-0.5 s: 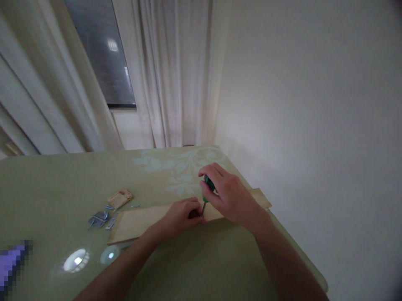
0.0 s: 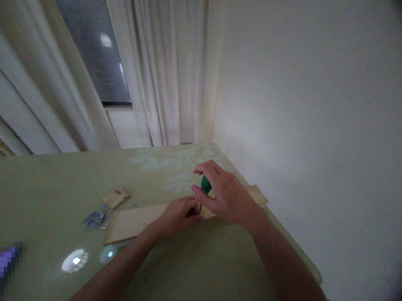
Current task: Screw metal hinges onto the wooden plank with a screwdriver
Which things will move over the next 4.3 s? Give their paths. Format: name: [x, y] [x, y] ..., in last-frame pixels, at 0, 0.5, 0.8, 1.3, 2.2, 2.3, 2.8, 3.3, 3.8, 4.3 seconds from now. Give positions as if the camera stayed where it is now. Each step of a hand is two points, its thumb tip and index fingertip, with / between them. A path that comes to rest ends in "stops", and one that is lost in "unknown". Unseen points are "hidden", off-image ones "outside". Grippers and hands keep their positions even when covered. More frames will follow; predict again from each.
green-handled screwdriver: [205, 189] [205, 190] [222, 179] [247, 270] [230, 274] [230, 275] [230, 274] [231, 272] [197, 202] [190, 190]
left hand: [199, 216]/[196, 217] [199, 216]/[195, 218] [199, 216]/[196, 217] [202, 212]/[200, 212] [200, 211]/[195, 212] [200, 210]/[195, 212] [98, 187]/[100, 191] [89, 212]/[90, 215] [187, 226]/[189, 218] [189, 225]/[186, 220]
right hand: [199, 185]/[194, 174] [202, 178]/[198, 169] [226, 163]/[231, 148] [251, 231]/[254, 235] [239, 242]/[242, 247] [239, 243]/[242, 248] [239, 243]/[243, 246] [242, 244]/[245, 247] [192, 179]/[199, 184] [184, 181]/[184, 184]

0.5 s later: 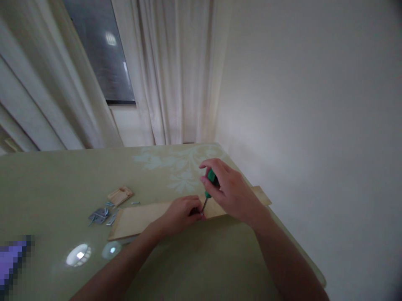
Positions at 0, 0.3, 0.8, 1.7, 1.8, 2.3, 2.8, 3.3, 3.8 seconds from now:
green-handled screwdriver: [209, 191] [226, 181] [249, 272] [231, 276] [231, 276] [231, 275] [232, 274] [200, 203] [193, 190]
left hand: [200, 216]/[197, 218] [201, 216]/[198, 217] [204, 212]/[201, 213] [202, 212]/[197, 212] [202, 211]/[197, 212] [102, 185]/[105, 189] [93, 209]/[94, 211] [189, 226]/[192, 218] [190, 225]/[188, 220]
right hand: [205, 178]/[201, 170] [231, 165]/[236, 149] [254, 233]/[257, 237] [241, 244]/[244, 249] [241, 245]/[244, 250] [241, 245]/[245, 248] [244, 245]/[247, 249] [196, 180]/[202, 184] [187, 182]/[187, 184]

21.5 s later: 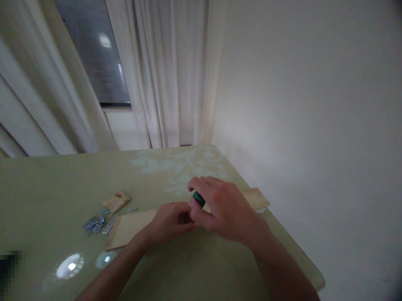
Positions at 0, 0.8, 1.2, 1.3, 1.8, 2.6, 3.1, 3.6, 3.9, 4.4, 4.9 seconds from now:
right hand: [190, 201]/[193, 197] [189, 205]/[190, 203] [193, 202]/[195, 198] [191, 195]/[199, 195] [188, 196]/[193, 198] [191, 201]/[185, 193] [191, 202]/[191, 199] [193, 198]/[194, 195] [189, 196]/[194, 195] [189, 202]/[193, 200] [193, 212]/[190, 203]

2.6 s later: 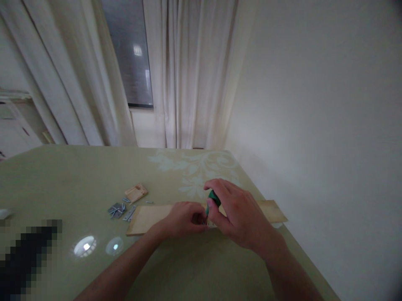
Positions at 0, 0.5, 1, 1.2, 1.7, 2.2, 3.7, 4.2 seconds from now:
green-handled screwdriver: [212, 204] [215, 204] [215, 203] [214, 205] [215, 204] [215, 209] [220, 211] [221, 211]
right hand: [210, 202]/[204, 193] [210, 202]/[210, 200] [211, 199]/[212, 197] [208, 197]/[212, 197] [208, 203]/[211, 201] [211, 213]/[208, 204] [214, 210]/[216, 207] [214, 210]/[212, 201]

